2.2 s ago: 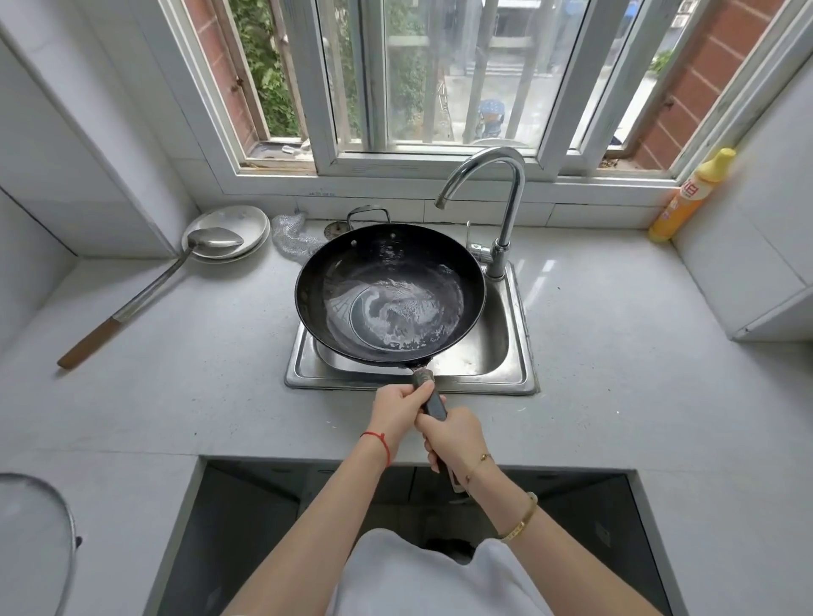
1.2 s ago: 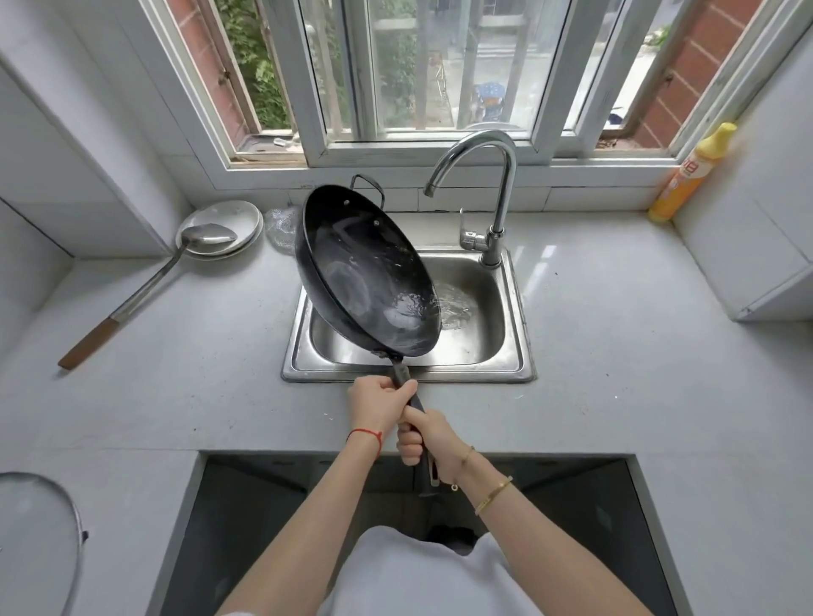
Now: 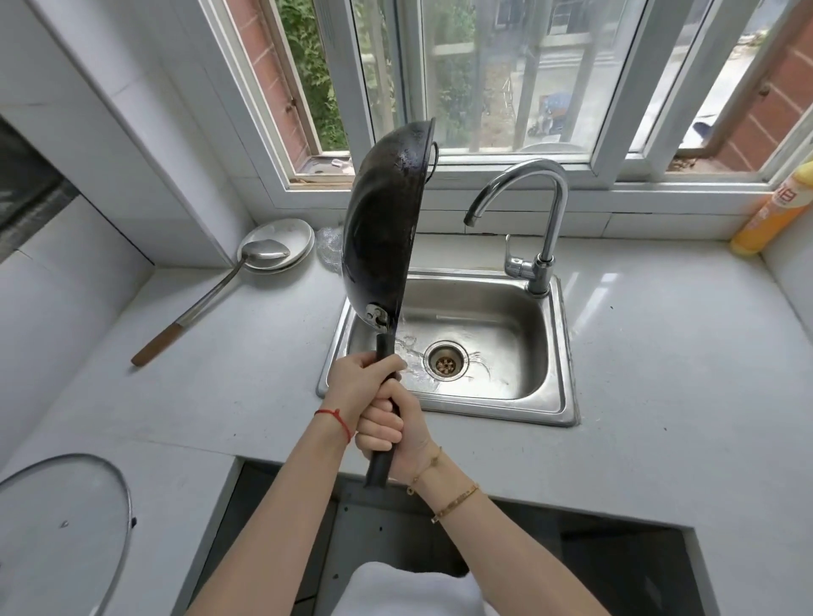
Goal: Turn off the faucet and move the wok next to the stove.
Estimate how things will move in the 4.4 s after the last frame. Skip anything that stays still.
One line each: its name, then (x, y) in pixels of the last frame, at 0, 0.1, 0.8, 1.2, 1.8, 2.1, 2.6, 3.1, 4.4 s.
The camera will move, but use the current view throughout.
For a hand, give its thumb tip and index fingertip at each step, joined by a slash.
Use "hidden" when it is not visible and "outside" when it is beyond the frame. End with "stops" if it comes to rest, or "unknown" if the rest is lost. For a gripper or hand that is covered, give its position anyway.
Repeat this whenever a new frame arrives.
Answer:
black wok with long handle: (385, 229) (380, 222) (365, 175) (367, 172) (372, 169) (372, 177) (344, 217) (306, 260) (546, 511)
left hand: (406, 363)/(399, 375) (403, 358)/(394, 370) (394, 339)/(380, 348) (398, 337)/(382, 349) (404, 338)/(390, 348) (408, 345)/(392, 355) (398, 357)/(394, 371) (351, 387)/(369, 391) outside
right hand: (363, 395)/(392, 415) (359, 393)/(391, 414) (346, 384)/(383, 407) (348, 385)/(385, 409) (355, 385)/(393, 412) (364, 393)/(401, 416) (361, 404)/(390, 421) (317, 424)/(324, 438) outside

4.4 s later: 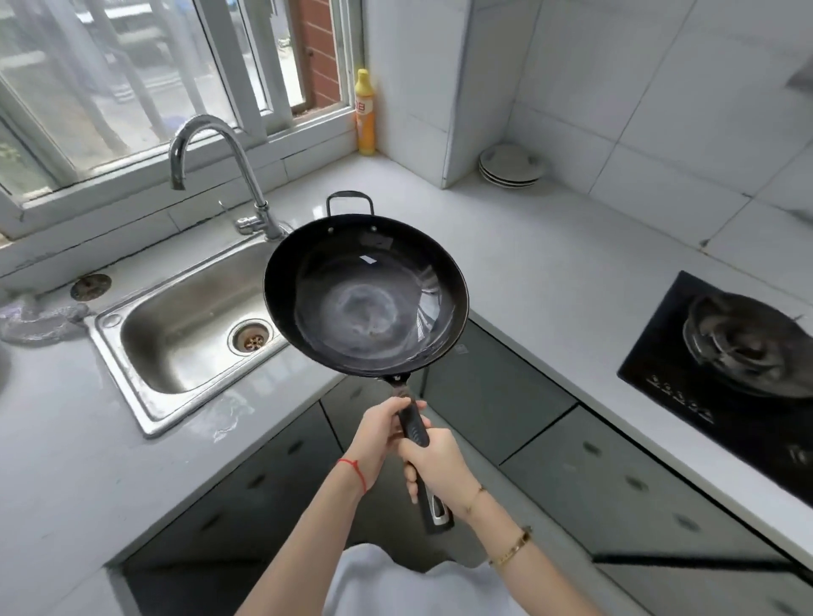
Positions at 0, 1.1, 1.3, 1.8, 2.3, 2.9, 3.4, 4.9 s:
black wok with long handle: (366, 296) (660, 325) (723, 363) outside outside outside outside outside
left hand: (406, 402)/(428, 410) (623, 445)/(616, 463) (653, 476)/(649, 497) outside outside outside outside outside
right hand: (401, 448)/(403, 455) (588, 466)/(578, 480) (611, 491)/(600, 505) outside outside outside outside outside

